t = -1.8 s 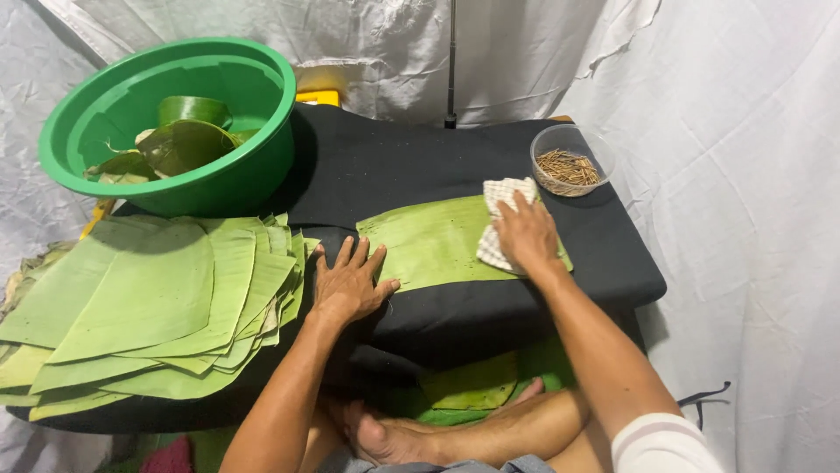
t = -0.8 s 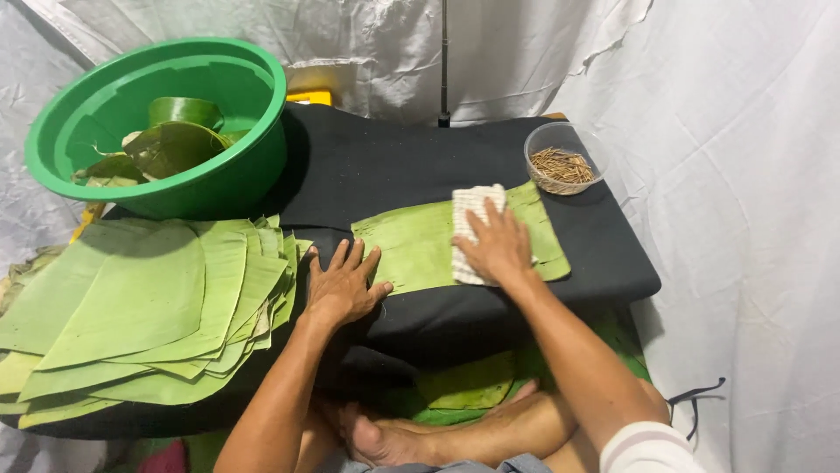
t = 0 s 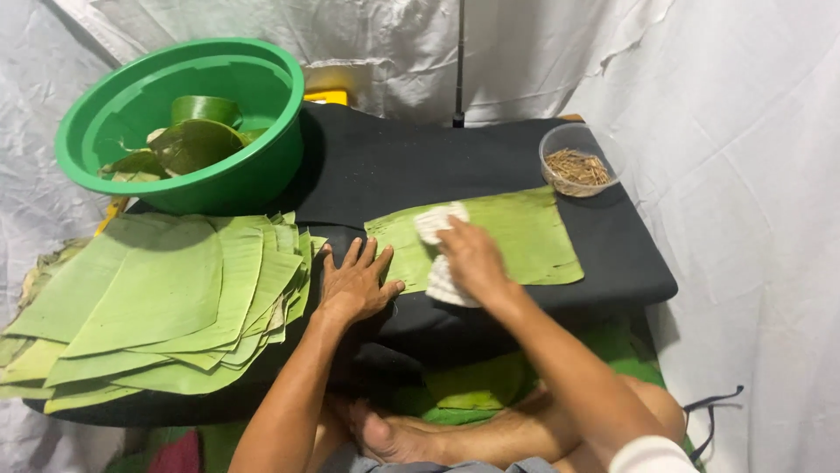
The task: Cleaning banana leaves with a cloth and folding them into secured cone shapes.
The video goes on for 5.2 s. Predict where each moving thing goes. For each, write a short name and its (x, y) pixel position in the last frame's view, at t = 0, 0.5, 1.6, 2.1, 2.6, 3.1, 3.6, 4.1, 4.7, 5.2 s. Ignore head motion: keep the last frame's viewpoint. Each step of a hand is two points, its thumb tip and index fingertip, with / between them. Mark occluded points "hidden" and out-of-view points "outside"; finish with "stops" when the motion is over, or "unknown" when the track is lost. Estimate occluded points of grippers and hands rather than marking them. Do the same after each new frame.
white checkered cloth: (444, 254) (496, 231) (585, 255) (616, 257) stops
banana leaf sheet: (478, 240) (471, 244) (470, 249) (470, 250) (472, 247) (468, 255) stops
left hand: (399, 282)/(386, 250) (400, 285)/(387, 253) (400, 285)/(387, 255) (403, 291)/(397, 249) (458, 266)/(452, 238) (451, 256)/(447, 231) (446, 217)/(446, 188) (447, 225)/(456, 221) (444, 231)/(454, 225) (434, 222)/(450, 213)
right hand: (440, 246)/(437, 234) (483, 229)/(490, 211) (591, 249)/(578, 234) (544, 238)/(561, 208) (534, 242)/(545, 218) (555, 259)/(529, 244) (531, 271)/(516, 262) (555, 275)/(534, 261) (549, 262)/(544, 265) (534, 272)/(533, 282)

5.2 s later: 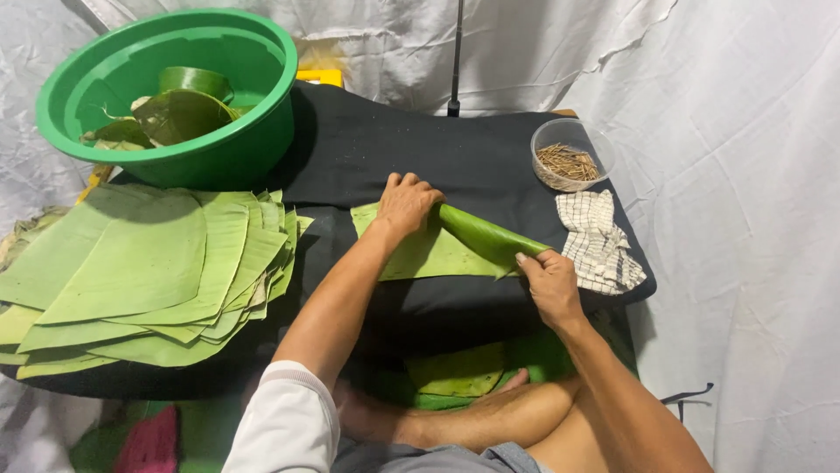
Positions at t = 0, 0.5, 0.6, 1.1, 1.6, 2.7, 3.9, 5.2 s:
banana leaf sheet: (457, 240) (463, 255) (464, 257) (474, 256) (508, 195) (482, 218) (444, 226) (501, 194)
left hand: (422, 207)/(439, 199) (402, 223)/(415, 219) (418, 235)/(416, 226) (428, 220)/(430, 222) (449, 211)/(449, 202) (468, 250)/(449, 170) (444, 217)/(457, 173) (504, 193)/(498, 149)
right hand: (520, 258)/(519, 268) (524, 283)/(522, 271) (527, 279)/(526, 267) (533, 269)/(539, 256) (471, 278)/(505, 220) (487, 241)/(479, 242) (444, 281)/(472, 217) (570, 173)/(559, 175)

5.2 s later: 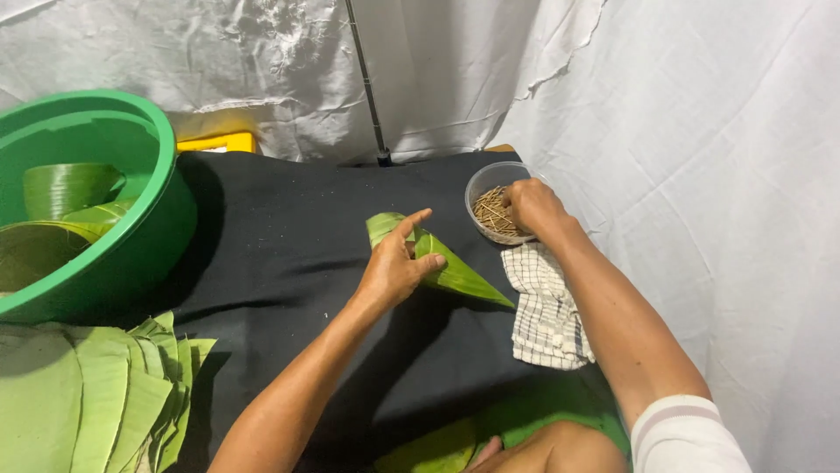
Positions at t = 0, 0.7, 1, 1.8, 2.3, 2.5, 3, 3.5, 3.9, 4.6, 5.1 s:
banana leaf sheet: (437, 260) (432, 264) (433, 268) (429, 271) (421, 273) (393, 273) (351, 318) (339, 329) stops
small wooden toothpick: hidden hidden hidden hidden (508, 200) (475, 241) (380, 341) (376, 350) (376, 353) (377, 351) (372, 340)
left hand: (440, 261)/(426, 207) (435, 263)/(419, 214) (434, 268)/(420, 220) (429, 272)/(414, 226) (418, 272)/(398, 223) (393, 278)/(361, 231) (350, 331)/(312, 285) (351, 348)/(317, 311) (355, 350)/(330, 321) (339, 336)/(306, 301) (345, 339)/(312, 302)
right hand: (516, 206)/(506, 208) (520, 202)/(514, 205) (501, 202)/(498, 203) (498, 203)/(498, 200) (514, 204)/(510, 193) (481, 251)/(477, 240) (388, 355)/(386, 344) (381, 360)/(378, 354) (380, 361)/(377, 353) (377, 354)/(369, 325) (383, 338)/(386, 332)

